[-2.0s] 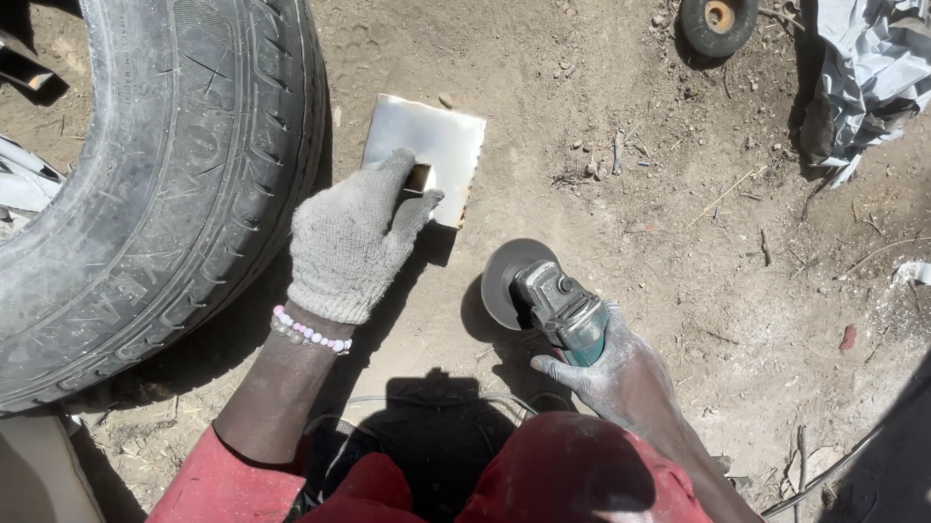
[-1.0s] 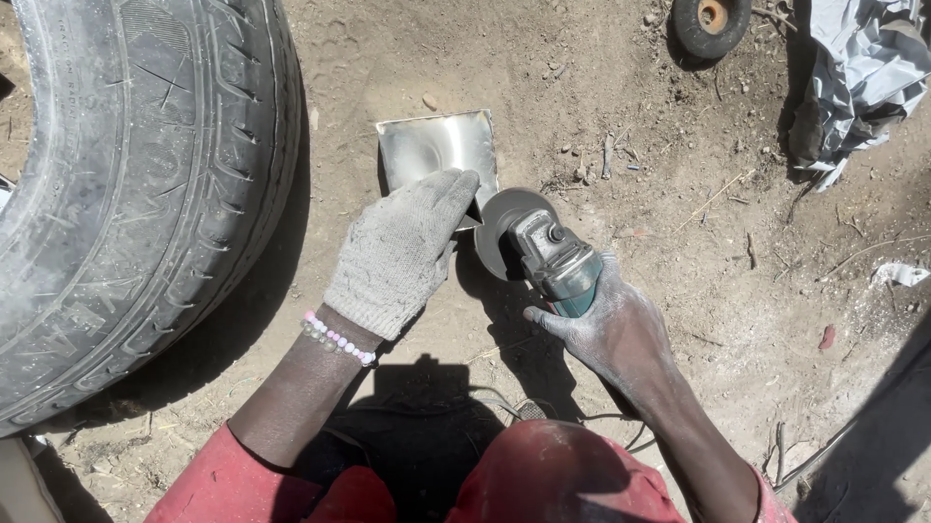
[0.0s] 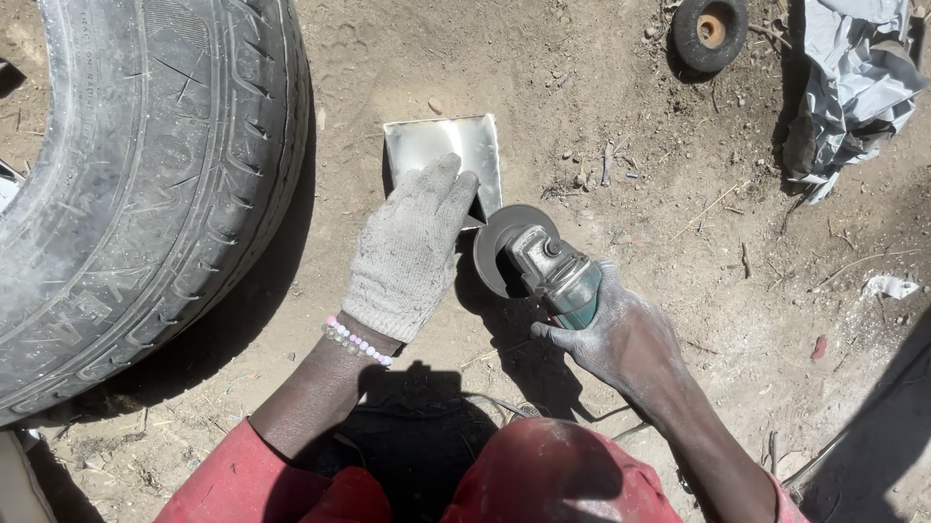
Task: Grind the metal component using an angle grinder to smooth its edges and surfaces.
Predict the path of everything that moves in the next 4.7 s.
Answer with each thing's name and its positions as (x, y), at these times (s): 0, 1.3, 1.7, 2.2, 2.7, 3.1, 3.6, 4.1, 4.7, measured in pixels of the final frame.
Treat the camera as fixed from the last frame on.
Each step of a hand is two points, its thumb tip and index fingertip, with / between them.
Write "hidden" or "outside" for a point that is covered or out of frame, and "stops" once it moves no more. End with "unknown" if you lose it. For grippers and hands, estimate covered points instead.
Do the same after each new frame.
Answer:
steel box with square tube stem: (444, 166) (444, 156) (439, 154) (444, 151) (451, 149) (461, 146) (464, 141) (460, 136) (446, 136)
teal angle grinder: (561, 282) (577, 278) (577, 260) (562, 290) (525, 275) (519, 278) (523, 265) (555, 248) (560, 226)
left hand: (442, 224)/(468, 174) (443, 224)/(471, 166) (444, 216)/(472, 161) (459, 217)/(461, 169) (481, 213)/(475, 173) (484, 200)/(480, 194) (499, 196)/(487, 186) (503, 187)/(484, 171) (491, 191)/(479, 159)
right hand: (534, 327)/(574, 273) (530, 279)/(556, 273) (518, 280)/(552, 256) (518, 329)/(576, 312) (498, 319)/(544, 280) (494, 322)/(534, 276) (497, 314)/(545, 269) (511, 285)/(565, 255) (521, 265)/(579, 237)

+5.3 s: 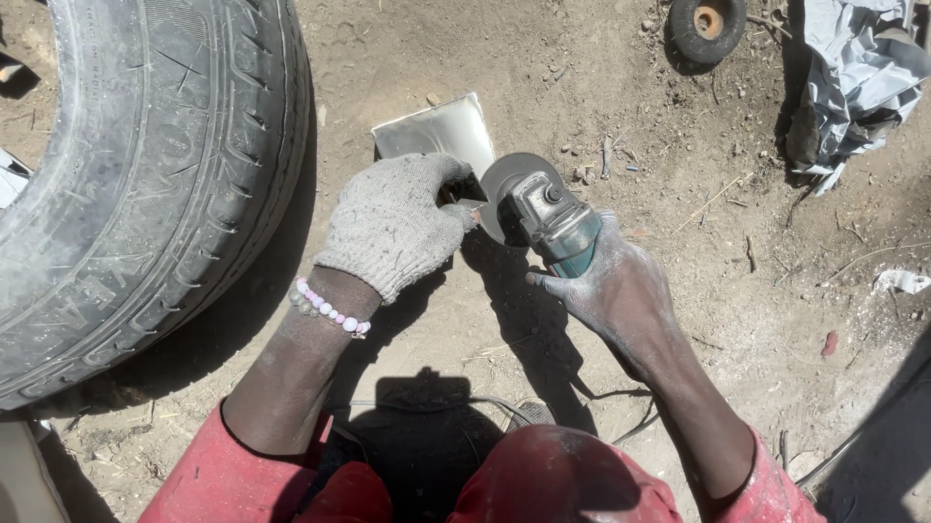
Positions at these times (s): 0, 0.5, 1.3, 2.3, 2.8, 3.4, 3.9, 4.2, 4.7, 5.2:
steel box with square tube stem: (435, 151) (431, 150) (434, 143) (444, 137) (441, 162) (432, 183) (424, 182) (426, 186) (428, 182) (427, 179)
teal angle grinder: (557, 227) (532, 151) (573, 195) (604, 298) (570, 283) (536, 271) (554, 241) (560, 228) (546, 202) (538, 181)
left hand: (482, 204)/(476, 175) (480, 201)/(480, 169) (482, 194)/(477, 168) (451, 198)/(485, 186) (429, 187)/(438, 115) (412, 251)/(424, 133) (473, 221)/(491, 173) (447, 221)/(484, 163) (442, 214)/(479, 177) (443, 209)/(478, 174)
right hand: (532, 270)/(590, 238) (512, 208)/(564, 157) (512, 243)/(565, 202) (560, 331)/(577, 293) (533, 332)/(571, 275) (512, 323)/(563, 266) (529, 297)/(582, 228) (528, 281)/(590, 207) (522, 263)/(599, 171) (529, 250)/(582, 161)

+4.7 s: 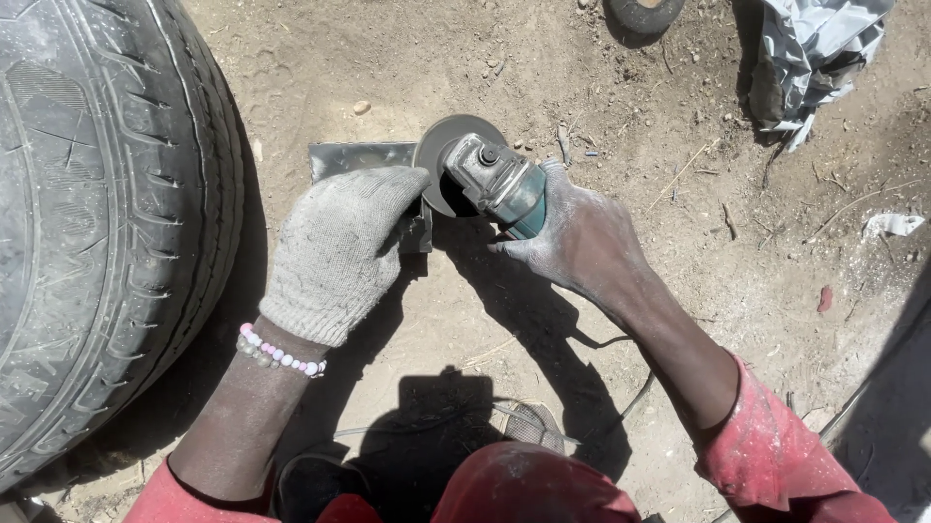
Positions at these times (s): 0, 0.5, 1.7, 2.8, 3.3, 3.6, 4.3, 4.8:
steel box with square tube stem: (372, 186) (371, 183) (366, 171) (371, 161) (432, 157) (413, 105) (401, 100) (399, 100)
teal angle grinder: (506, 186) (495, 166) (492, 252) (528, 298) (604, 280) (588, 289) (466, 155) (451, 115)
left hand: (394, 216)/(423, 174) (394, 211)/(422, 170) (397, 190)/(420, 152) (421, 193)/(413, 118) (367, 195)/(347, 166) (377, 206)/(352, 163) (372, 199)/(361, 160) (385, 192)/(368, 152)
right hand: (490, 251)/(556, 146) (497, 237)/(536, 139) (502, 313)/(526, 231) (505, 359)/(520, 293) (547, 337)/(605, 289) (529, 352)/(591, 297) (449, 227)/(500, 129) (439, 195)/(495, 103)

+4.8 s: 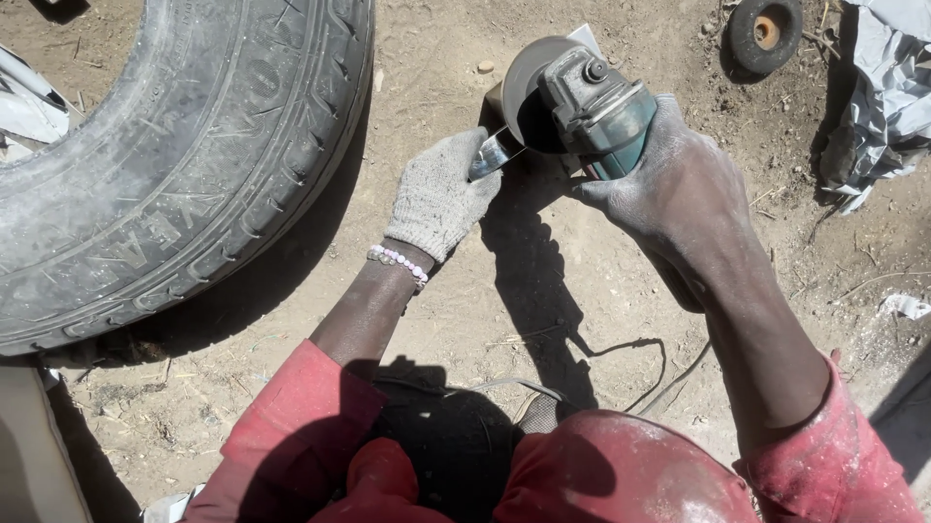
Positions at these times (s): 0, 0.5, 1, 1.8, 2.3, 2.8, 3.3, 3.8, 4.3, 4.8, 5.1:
steel box with square tube stem: (535, 93) (546, 91) (572, 96) (550, 90) (560, 89) (572, 119) (515, 170) (532, 134) (524, 119) (510, 124) (507, 122)
teal angle grinder: (602, 119) (605, 125) (622, 188) (621, 145) (610, 138) (642, 289) (708, 297) (706, 294) (641, 233) (596, 127) (604, 132)
left hand: (494, 176)/(485, 134) (496, 167)/(493, 134) (502, 165)/(496, 130) (495, 168)/(495, 141) (495, 164)/(488, 162) (505, 177)/(498, 147) (537, 164)/(500, 169) (458, 135)/(441, 149) (449, 133)/(440, 159) (449, 132)/(440, 154) (453, 128)/(445, 150)
right hand: (570, 191)/(643, 118) (573, 194)/(644, 113) (588, 249)/(646, 173) (583, 218)/(654, 147) (584, 209)/(642, 140) (598, 332)/(653, 294) (647, 330)/(691, 295) (641, 323)/(681, 302) (599, 291)/(640, 230) (565, 204)/(603, 112) (570, 211)/(608, 122)

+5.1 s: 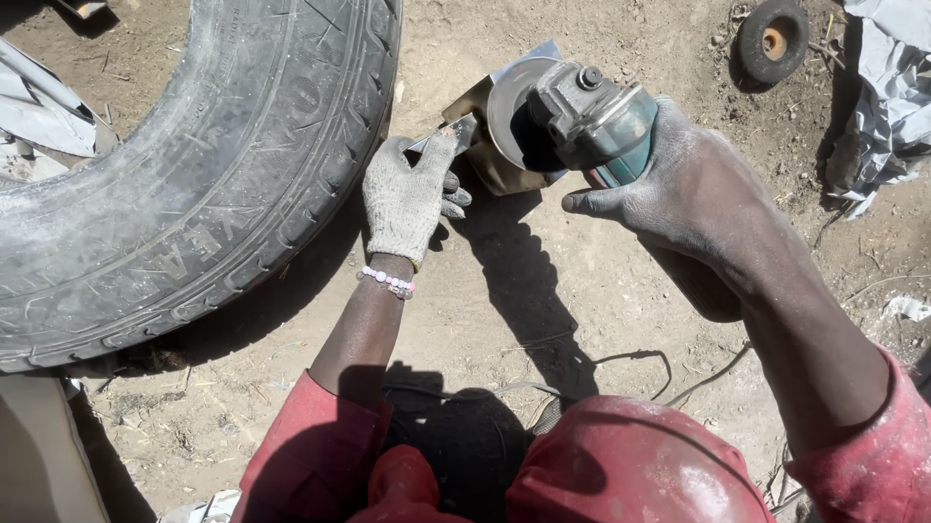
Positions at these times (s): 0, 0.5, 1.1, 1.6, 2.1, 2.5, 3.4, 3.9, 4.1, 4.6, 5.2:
steel box with square tube stem: (506, 119) (507, 116) (511, 122) (517, 127) (517, 104) (505, 93) (502, 80) (506, 73) (505, 81) stops
teal angle grinder: (602, 128) (610, 128) (599, 90) (718, 135) (638, 191) (621, 205) (602, 211) (613, 184) (611, 201) (608, 186) (601, 217)
left hand: (453, 126)/(445, 147) (457, 121)/(448, 139) (461, 113)/(445, 138) (484, 125)/(451, 143) (496, 112)/(455, 120) (477, 101)/(438, 109) (477, 94)/(424, 88) (480, 90)/(429, 86) (480, 93)/(428, 86) (479, 91)/(429, 84) (476, 87)/(424, 82)
right hand: (569, 206)/(606, 119) (577, 206)/(601, 108) (575, 178)/(601, 89) (634, 189)/(682, 111) (579, 228)/(628, 179) (563, 236)/(607, 193) (543, 241)/(589, 206) (547, 231)/(594, 195) (552, 235)/(597, 199) (546, 223)/(588, 188) (547, 241)/(583, 209)

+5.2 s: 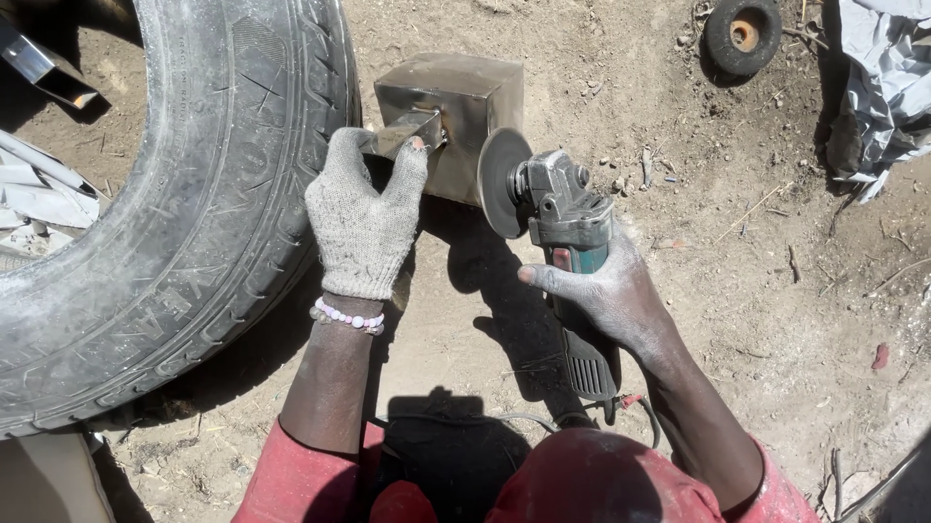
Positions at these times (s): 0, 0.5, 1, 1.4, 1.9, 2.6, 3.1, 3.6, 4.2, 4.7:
steel box with square tube stem: (448, 125) (446, 118) (448, 125) (438, 115) (436, 119) (437, 111) stops
teal angle grinder: (570, 238) (567, 204) (566, 232) (559, 218) (555, 235) (555, 254) (561, 276) (556, 259) (555, 254) (549, 251)
left hand: (418, 135)/(375, 135) (417, 136)/(372, 135) (414, 138)/(380, 143) (406, 135)/(372, 143) (404, 132)/(369, 143) (397, 123)/(363, 142) (392, 116)/(361, 137) (388, 117)/(357, 140) (387, 114)/(356, 137) (382, 112)/(352, 134)
right hand: (516, 268)/(554, 231) (510, 251)/(554, 214) (519, 262)/(546, 224) (512, 260)/(550, 227) (511, 269)/(550, 235) (512, 288)/(538, 253) (519, 302)/(554, 288) (511, 285)/(541, 263) (508, 280)/(545, 270) (504, 271)/(531, 261)

